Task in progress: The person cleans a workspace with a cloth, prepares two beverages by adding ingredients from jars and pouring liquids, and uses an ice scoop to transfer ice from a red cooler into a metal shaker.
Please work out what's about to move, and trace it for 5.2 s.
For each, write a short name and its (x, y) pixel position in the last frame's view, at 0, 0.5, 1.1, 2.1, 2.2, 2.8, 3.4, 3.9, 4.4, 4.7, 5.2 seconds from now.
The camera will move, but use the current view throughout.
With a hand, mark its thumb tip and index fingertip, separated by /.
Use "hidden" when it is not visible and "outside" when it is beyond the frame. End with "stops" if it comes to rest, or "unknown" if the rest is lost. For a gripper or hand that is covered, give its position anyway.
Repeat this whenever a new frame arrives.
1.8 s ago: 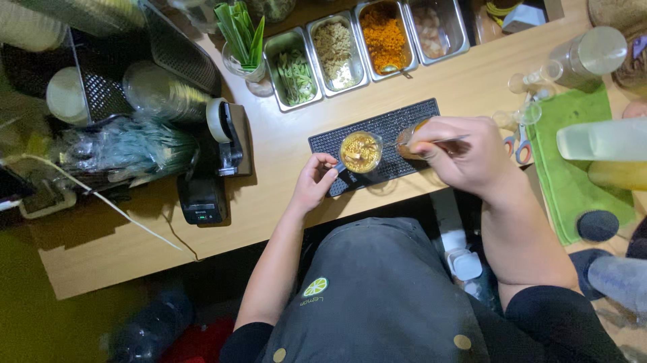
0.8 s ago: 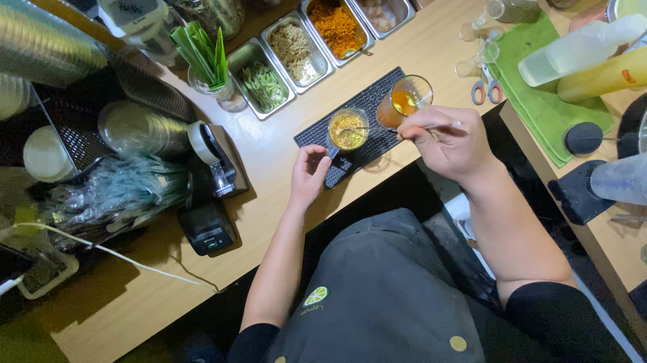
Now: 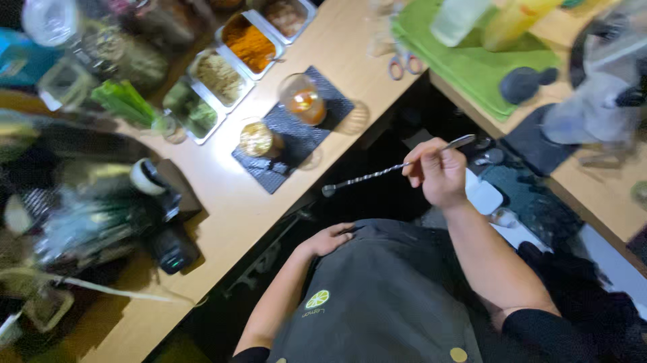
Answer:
long twisted metal bar spoon: (397, 167) outside outside stops
small clear plastic measuring jug: (576, 119) (576, 119) (576, 119) (400, 145) (360, 149) (264, 144) (264, 130) (470, 145) (542, 96) (604, 69) outside
left hand: (347, 237)/(348, 226) (435, 229)/(423, 230) (493, 203)/(496, 192) (289, 191)/(267, 183) (272, 180)/(232, 169) (263, 162)/(235, 142) (259, 159)/(236, 144) (290, 184)/(290, 182) (527, 167)/(526, 151) (557, 135)/(558, 129) (624, 1)/outside
right hand: (432, 153)/(417, 160) outside outside (433, 171)/(440, 162) (389, 172)/(396, 159) (266, 159)/(287, 132) (291, 158)/(303, 141) (485, 187)/(491, 185) (551, 189)/(546, 150) outside unknown

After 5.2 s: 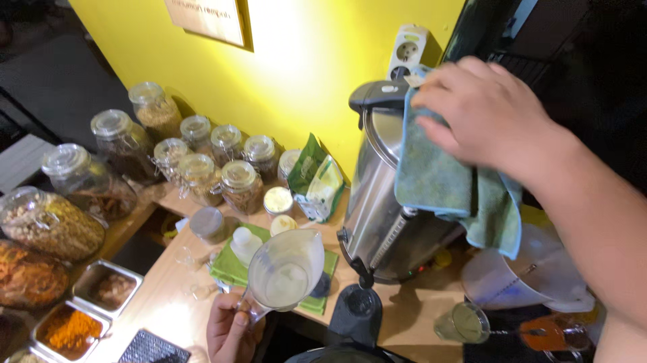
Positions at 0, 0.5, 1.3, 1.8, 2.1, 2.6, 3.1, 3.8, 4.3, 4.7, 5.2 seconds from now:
small clear plastic measuring jug: (285, 270) (273, 170) (376, 34) (398, 28) (357, 50) (289, 151) (296, 154) (304, 156) (300, 159) (295, 161) (290, 164)
blue-green cloth: (455, 171) (459, 147) (537, 69) (518, 65) (502, 50) (478, 70) (484, 94) (493, 102) (471, 105) (463, 84) (451, 99)
steel water boiler lid with black handle: (440, 131) (436, 118) (505, 30) (483, 34) (473, 49) (459, 74) (459, 87) (463, 89) (456, 91) (449, 72) (448, 76)
left hand: (241, 315)/(244, 309) (228, 190)/(228, 188) (385, 76)/(378, 49) (418, 66)/(420, 42) (356, 71)/(339, 62) (278, 184)/(263, 176) (281, 185)/(266, 177) (282, 188)/(271, 180) (280, 191)/(267, 182) (275, 191)/(263, 183) (272, 199)/(259, 190)
right hand: (423, 130)/(420, 109) (422, 95)/(430, 61) (536, 16)/outside (518, 17)/outside (510, 23)/outside (484, 48)/(454, 33) (472, 66)/(451, 48) (486, 65)/(457, 47) (486, 87)/(483, 83) (470, 71)/(464, 27) (454, 56)/(471, 42)

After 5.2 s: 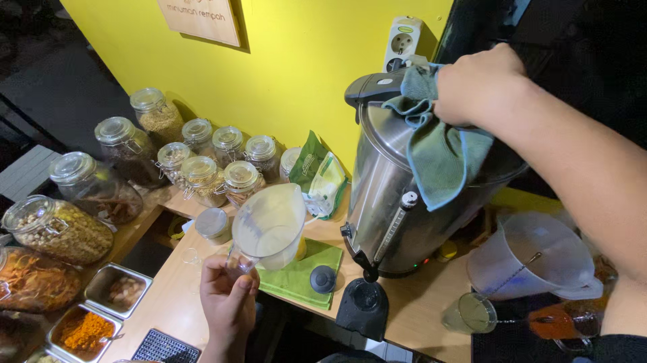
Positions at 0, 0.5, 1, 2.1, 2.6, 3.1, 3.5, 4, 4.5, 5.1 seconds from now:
small clear plastic measuring jug: (269, 227) (362, 328) (377, 326) (402, 317) (411, 294) stops
blue-green cloth: (445, 136) (494, 199) (524, 241) hidden hidden hidden hidden hidden hidden hidden
steel water boiler lid with black handle: (437, 126) (460, 153) hidden hidden hidden hidden hidden hidden hidden hidden
dark French press plunger lid: (322, 279) (322, 279) (322, 279) (322, 279) (322, 279) (322, 279) (373, 288) outside outside outside
left hand: (247, 279)/(233, 266) (317, 360)/(312, 340) (353, 347)/(349, 353) outside outside outside (375, 301)/(360, 276) outside outside outside
right hand: (442, 109)/(462, 90) (419, 130)/(436, 122) outside (427, 351)/(431, 318) outside outside outside outside outside outside

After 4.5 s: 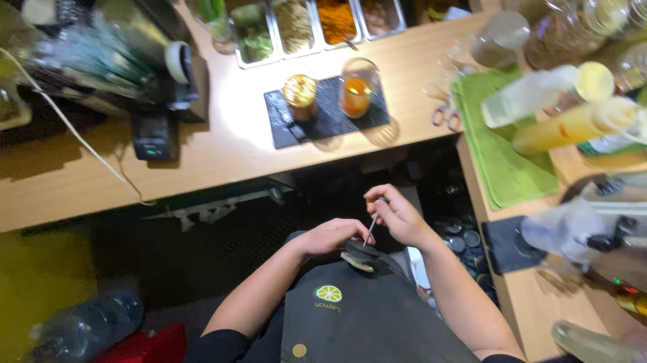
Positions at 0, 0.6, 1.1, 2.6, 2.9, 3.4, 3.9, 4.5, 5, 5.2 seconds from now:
dark French press plunger lid: (361, 252) (297, 161) (274, 83) (286, 67) (285, 68) (288, 70) (306, 76) (306, 76) hidden hidden
left hand: (359, 232)/(370, 241) (291, 178)/(314, 155) (285, 109)/(279, 81) (297, 98)/(276, 62) (302, 97)/(275, 67) (307, 99)/(275, 67) (317, 169)/(330, 160) (275, 255)/(275, 238) outside outside
right hand: (376, 205)/(368, 196) (294, 128)/(286, 121) (272, 68)/(246, 55) (292, 65)/(270, 67) (293, 67)/(271, 68) (300, 64)/(273, 58) (314, 176)/(301, 159) (388, 327)/(378, 332) (296, 321)/(303, 315) (306, 350)/(309, 338)

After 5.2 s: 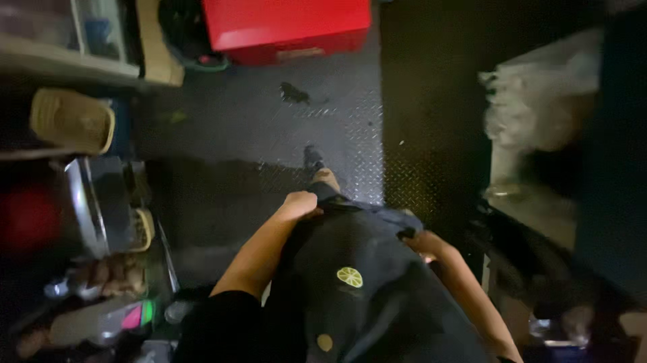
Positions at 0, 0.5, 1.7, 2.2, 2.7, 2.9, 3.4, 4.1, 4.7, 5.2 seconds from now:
red cooler lid: (288, 20) (288, 20) hidden outside stops
left hand: (323, 218)/(310, 213) (257, 189)/(253, 185) outside outside outside outside outside outside outside outside
right hand: (400, 244)/(405, 246) (337, 166)/(348, 168) unknown

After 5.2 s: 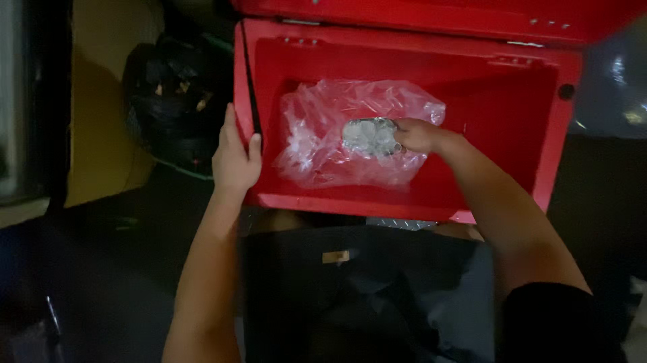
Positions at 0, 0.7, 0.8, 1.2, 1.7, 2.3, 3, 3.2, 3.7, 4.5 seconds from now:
metal ice scoop: (370, 136) (380, 192) (386, 231) outside outside outside outside outside outside outside
left hand: (256, 136)/(226, 103) (261, 229)/(244, 206) (271, 265)/(262, 241) outside/(403, 345) outside outside outside outside outside outside
right hand: (395, 135)/(391, 133) (404, 211)/(399, 193) (414, 246)/(402, 225) outside outside outside outside outside outside outside

